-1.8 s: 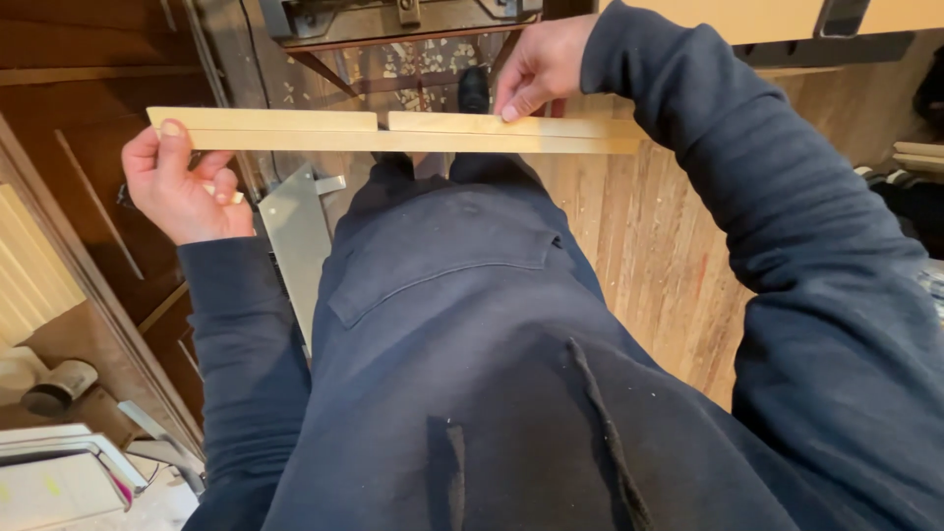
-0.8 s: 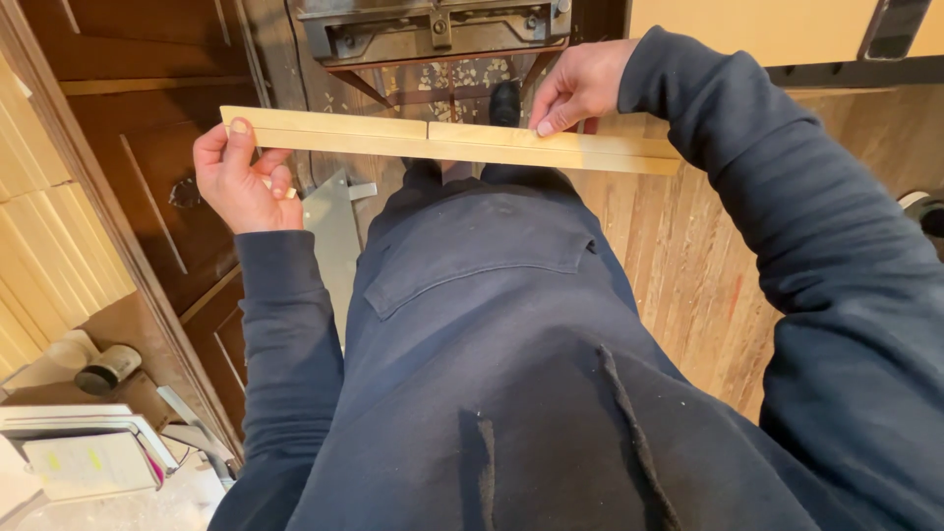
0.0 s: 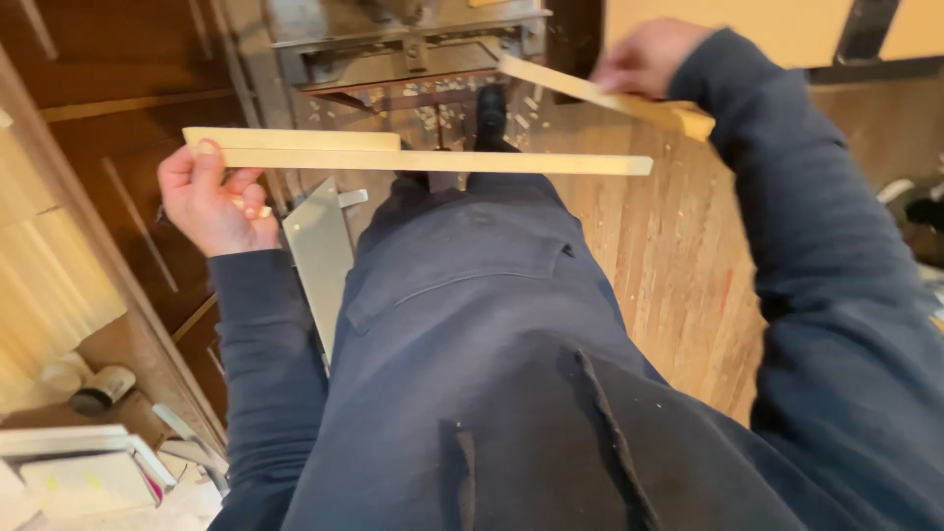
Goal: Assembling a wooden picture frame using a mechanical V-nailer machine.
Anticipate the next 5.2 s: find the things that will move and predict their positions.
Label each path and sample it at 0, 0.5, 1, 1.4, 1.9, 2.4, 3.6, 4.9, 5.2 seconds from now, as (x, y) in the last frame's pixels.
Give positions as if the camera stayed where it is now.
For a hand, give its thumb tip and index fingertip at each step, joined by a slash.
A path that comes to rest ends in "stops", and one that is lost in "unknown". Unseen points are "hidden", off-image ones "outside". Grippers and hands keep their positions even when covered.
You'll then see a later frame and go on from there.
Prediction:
pair of wooden strips (one long, one short): (398, 158) (415, 170) (424, 172) (419, 178) (390, 199) (413, 209) (402, 52) (334, 45) (335, 51)
short mitered wooden strip: (605, 96) (705, 30) (756, 43) stops
small wooden spacer block: (255, 208) (272, 219) (280, 216) (285, 214) (267, 219) (277, 219) hidden (261, 128) (273, 125)
small wooden spacer block: (490, 3) (490, 3) (505, 7) (517, 10) (583, 11) (497, 226) (587, 27) (241, 95) (245, 95)
left hand: (199, 147)/(194, 152) (215, 152)/(210, 155) (227, 150)/(221, 154) (241, 148)/(235, 149) (241, 151)/(232, 150) (263, 153)/(252, 148) (239, 80)/(229, 66) (252, 70)/(229, 42) (249, 63)/(243, 57)
right hand: (606, 90)/(604, 86) (711, 24)/outside unknown

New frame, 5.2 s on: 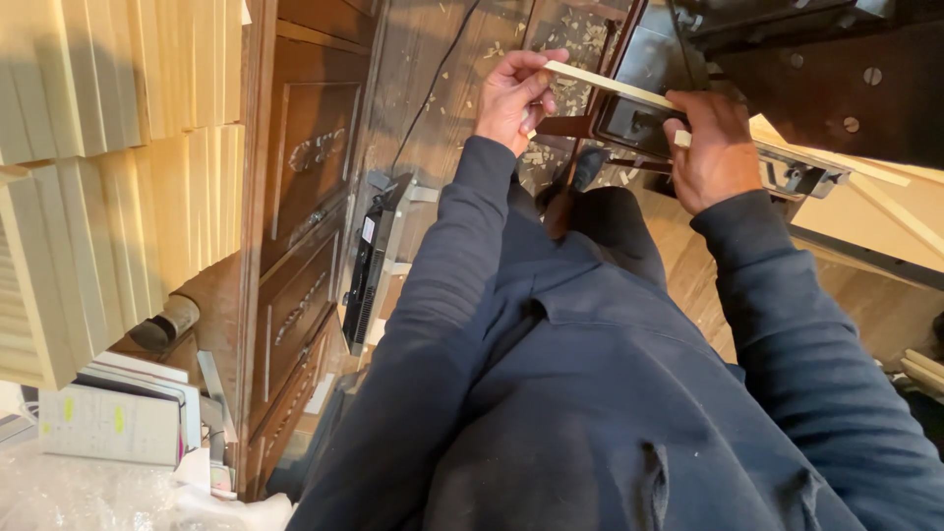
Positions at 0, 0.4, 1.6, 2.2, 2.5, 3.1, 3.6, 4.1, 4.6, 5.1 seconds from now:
pair of wooden strips (one long, one short): (671, 105) (666, 105) (660, 99) (670, 85) (683, 79) (681, 79) (681, 75) (683, 76) (707, 88) (711, 93)
small wooden spacer block: (529, 134) (530, 131) (537, 127) (522, 226) (553, 197) (684, 64) (676, 76) (672, 75) (684, 74) (687, 78)
small wooden spacer block: (683, 139) (679, 141) (670, 136) (668, 131) (680, 123) (681, 132) (680, 135) (672, 137) (784, 197) (858, 216)
left hand: (542, 72)/(541, 66) (541, 72)/(538, 66) (527, 71)/(525, 62) (528, 239)/(541, 226) (559, 200)/(566, 201) (666, 55)/(678, 47) (668, 53)/(677, 49) (656, 70)/(663, 66) (664, 71)/(671, 60) (662, 78)/(675, 65)
right hand: (671, 127)/(674, 98) (669, 129)/(670, 98) (664, 129)/(668, 90) (664, 121)/(686, 72) (673, 113)/(694, 76) (677, 117)/(703, 71) (681, 117)/(706, 60) (675, 121)/(697, 63) (796, 161)/(809, 125) (860, 185)/(842, 183)

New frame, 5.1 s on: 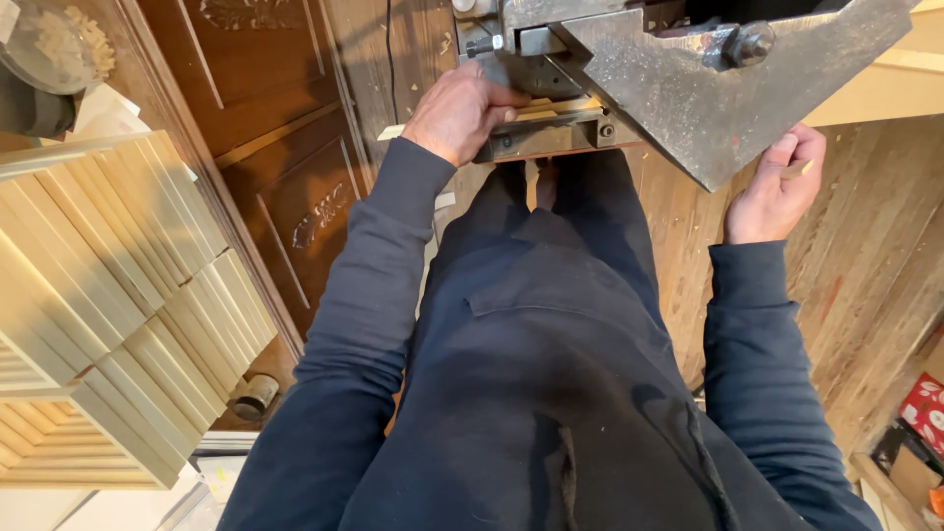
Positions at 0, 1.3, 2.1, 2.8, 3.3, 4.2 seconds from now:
pair of wooden strips (one long, one short): (568, 108) (574, 112) (565, 114) (557, 113) (548, 119) (542, 121)
small wooden spacer block: (801, 170) hidden hidden hidden (797, 95) (811, 108)
left hand: (511, 114)/(522, 96) (514, 118)/(522, 103) (525, 110)/(539, 99) (534, 111)/(533, 101) stops
right hand: (791, 136)/(779, 133) (811, 74)/(794, 56) (795, 71)/(778, 55) (773, 76)/(760, 63) (772, 80)/(762, 69) (792, 84)/(769, 88)

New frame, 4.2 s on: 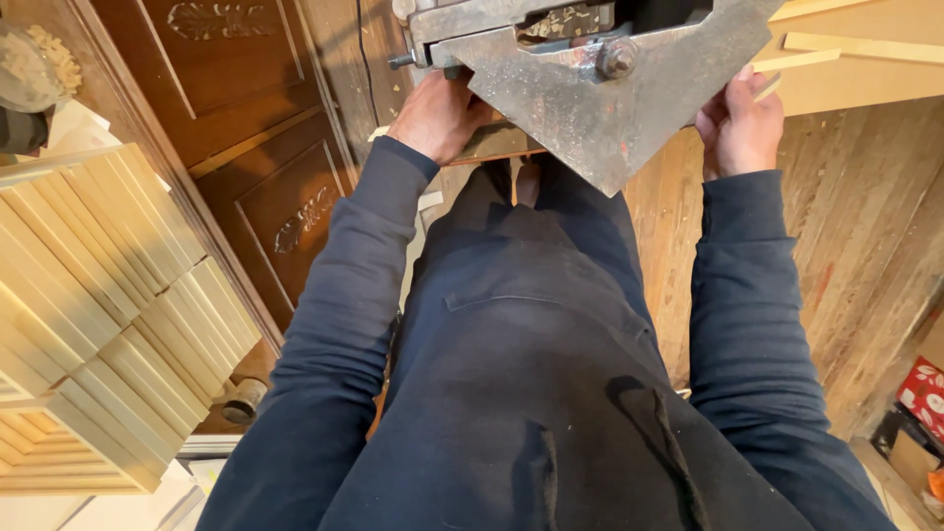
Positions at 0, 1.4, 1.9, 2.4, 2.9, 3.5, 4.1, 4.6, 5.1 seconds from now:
left hand: (491, 103)/(484, 79) (486, 111)/(488, 101) (488, 110)/(488, 98) (484, 110)/(487, 99) (486, 107)/(487, 93) (484, 105)/(481, 91) (484, 105)/(480, 96) (484, 110)/(486, 98) (481, 99)/(480, 89)
right hand: (746, 64)/(726, 70) (646, 72)/(652, 54) (625, 91)/(632, 51) (620, 96)/(624, 58) (620, 98)/(626, 60) (621, 101)/(624, 62) (622, 98)/(628, 63) (594, 102)/(608, 70) (621, 100)/(630, 74)

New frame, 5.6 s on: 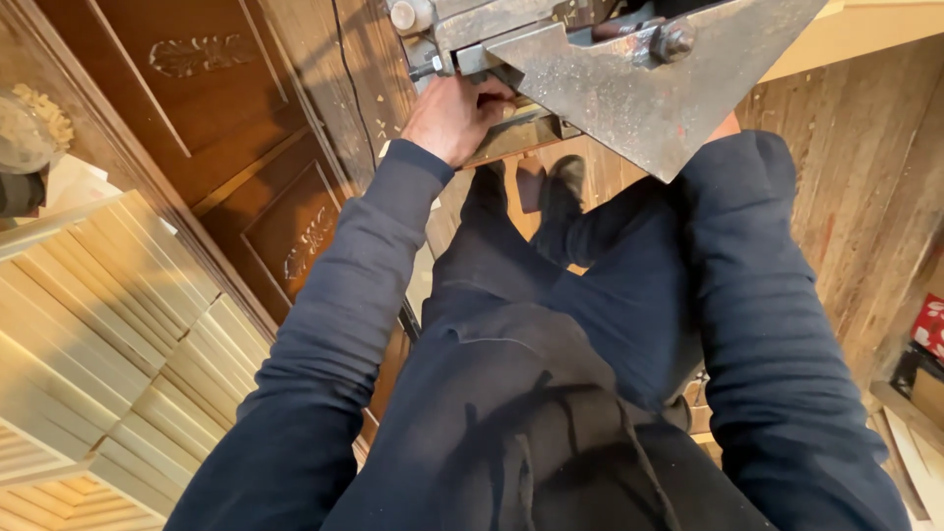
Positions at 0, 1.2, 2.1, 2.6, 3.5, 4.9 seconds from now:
pair of wooden strips (one long, one short): (528, 109) (538, 115) (540, 114) (541, 112) (544, 109) (539, 127)

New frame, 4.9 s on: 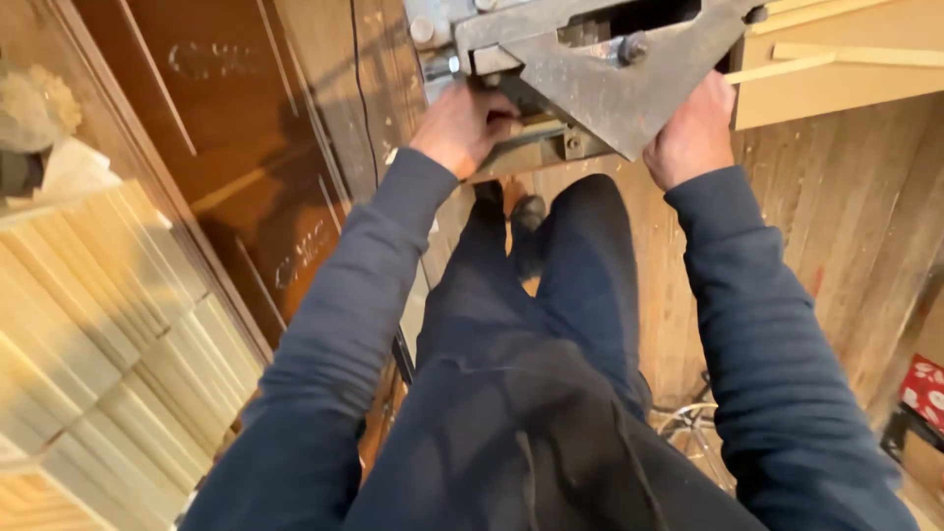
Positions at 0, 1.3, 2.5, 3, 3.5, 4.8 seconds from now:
pair of wooden strips (one long, one short): (538, 125) (541, 113) (549, 111) (550, 112) (551, 108) (496, 114)
left hand: (512, 112)/(511, 106) (521, 109)/(515, 100) (521, 110)/(514, 101) (522, 110)/(516, 99) (527, 104)/(520, 98) (450, 117)/(449, 115)

